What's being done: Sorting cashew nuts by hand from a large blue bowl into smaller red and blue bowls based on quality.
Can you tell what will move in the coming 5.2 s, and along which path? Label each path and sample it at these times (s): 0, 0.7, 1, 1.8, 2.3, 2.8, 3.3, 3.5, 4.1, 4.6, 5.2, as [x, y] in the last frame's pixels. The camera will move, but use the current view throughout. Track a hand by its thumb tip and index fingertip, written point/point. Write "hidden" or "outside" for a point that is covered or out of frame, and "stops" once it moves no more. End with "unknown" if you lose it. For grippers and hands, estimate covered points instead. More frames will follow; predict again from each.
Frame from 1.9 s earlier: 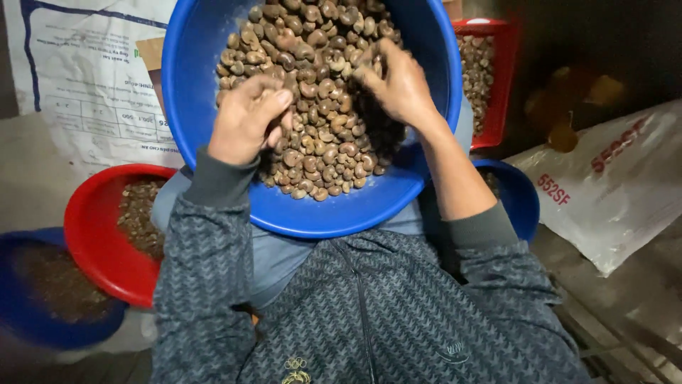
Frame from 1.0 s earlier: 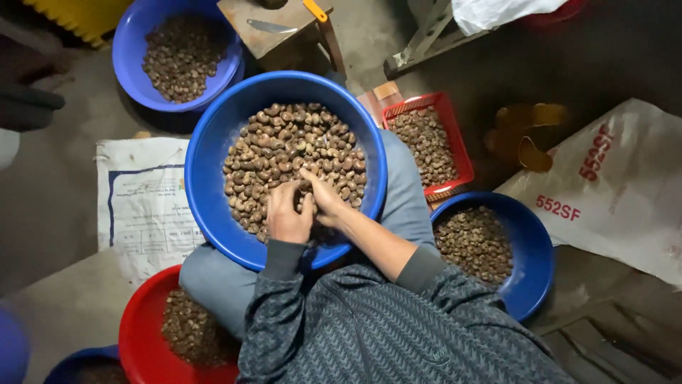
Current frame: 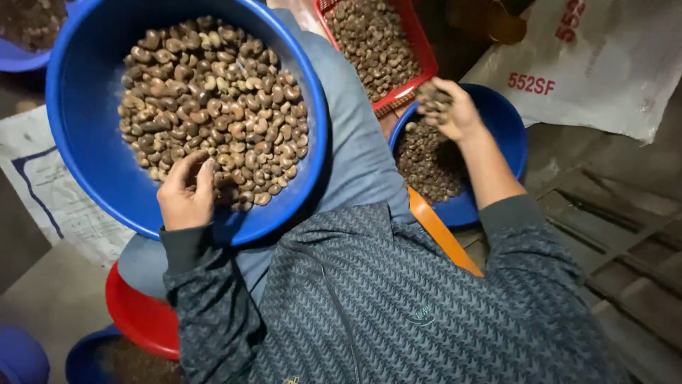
left hand: [208, 162]/[206, 153] [209, 125]/[203, 110] [211, 112]/[205, 101] [236, 97]/[237, 93] [180, 108]/[167, 93] [159, 114]/[150, 97] [180, 113]/[179, 98] [180, 106]/[179, 90] [185, 110]/[187, 99] [196, 112]/[196, 99] [180, 111]/[185, 99]
right hand: [435, 75]/[426, 87] [365, 69]/[357, 48] [251, 122]/[231, 72] [274, 107]/[271, 99] [258, 107]/[253, 96] [254, 100]/[249, 87] [244, 94]/[221, 70] [264, 75]/[242, 50] [280, 63]/[280, 32] [245, 71]/[241, 59] [237, 81]/[228, 55]

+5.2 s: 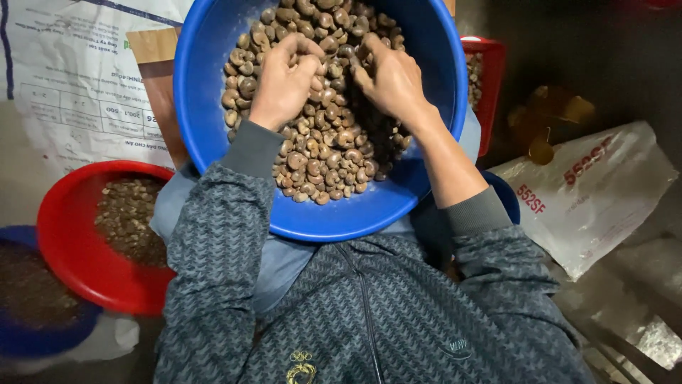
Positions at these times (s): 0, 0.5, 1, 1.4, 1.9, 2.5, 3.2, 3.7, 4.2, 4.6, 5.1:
handful of cashew nuts: hidden [415, 57] hidden hidden hidden hidden hidden hidden hidden [428, 110] hidden
left hand: [310, 64]/[321, 56] [305, 58]/[318, 65] [312, 73]/[313, 62] [315, 75]/[318, 53] [324, 73]/[329, 63] [340, 68]/[339, 67] [311, 48]/[318, 55] [329, 87]/[334, 84] [329, 58]/[334, 32] [326, 61]/[329, 58] [336, 44]/[339, 54]
right hand: [362, 68]/[368, 42] [428, 11]/[418, 46] [374, 103]/[359, 71] [379, 67]/[389, 49] [379, 75]/[377, 92] [375, 73]/[370, 54] [357, 72]/[366, 56] [358, 74]/[360, 73] [348, 84]/[353, 87] [457, 83]/[429, 85] [387, 75]/[404, 44]

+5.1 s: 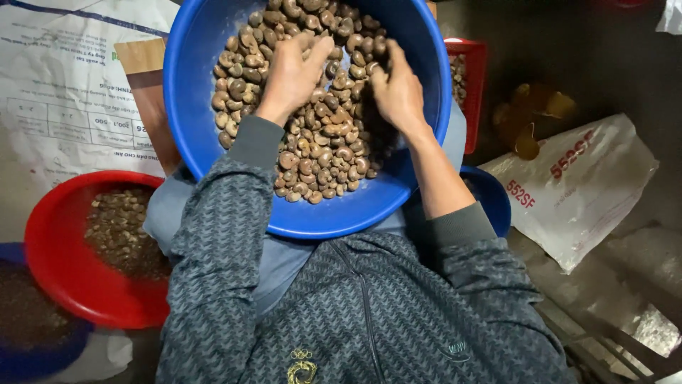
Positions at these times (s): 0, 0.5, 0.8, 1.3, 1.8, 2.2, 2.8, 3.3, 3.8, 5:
handful of cashew nuts: hidden hidden hidden hidden [432, 94] [445, 92] hidden hidden hidden [362, 130]
handful of cashew nuts: hidden [277, 71] [287, 80] [297, 86] [302, 92] [306, 96] [312, 103] [299, 99] [301, 86] hidden
left hand: [327, 42]/[330, 52] [260, 42]/[283, 64] [285, 48]/[300, 57] [306, 55]/[306, 69] [348, 73]/[343, 62] [341, 72]/[337, 73] [321, 86]/[327, 86] [303, 76]/[314, 73] [297, 74]/[309, 69] [316, 120]/[318, 102]
right hand: [378, 72]/[394, 41] [362, 96]/[369, 116] [365, 88]/[363, 78] [331, 81]/[349, 82] [452, 57]/[432, 66] [459, 55]/[446, 75] [384, 67]/[383, 62] [367, 64]/[377, 58] [352, 74]/[357, 76] [366, 86]/[342, 100]

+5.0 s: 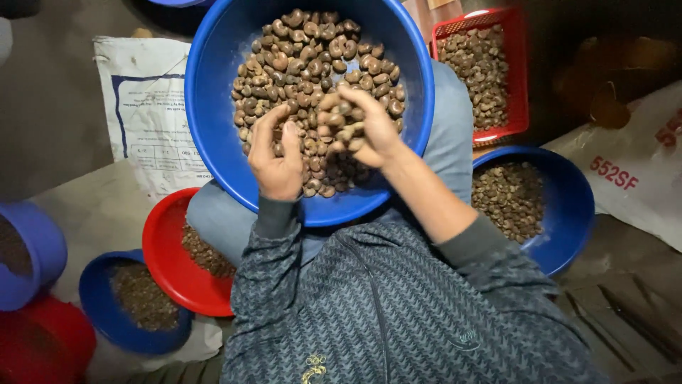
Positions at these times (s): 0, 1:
handful of cashew nuts: [346, 124] [509, 195]
left hand: [286, 125]/[286, 108] [366, 139]/[374, 128]
right hand: [338, 82]/[322, 100] [522, 176]/[512, 177]

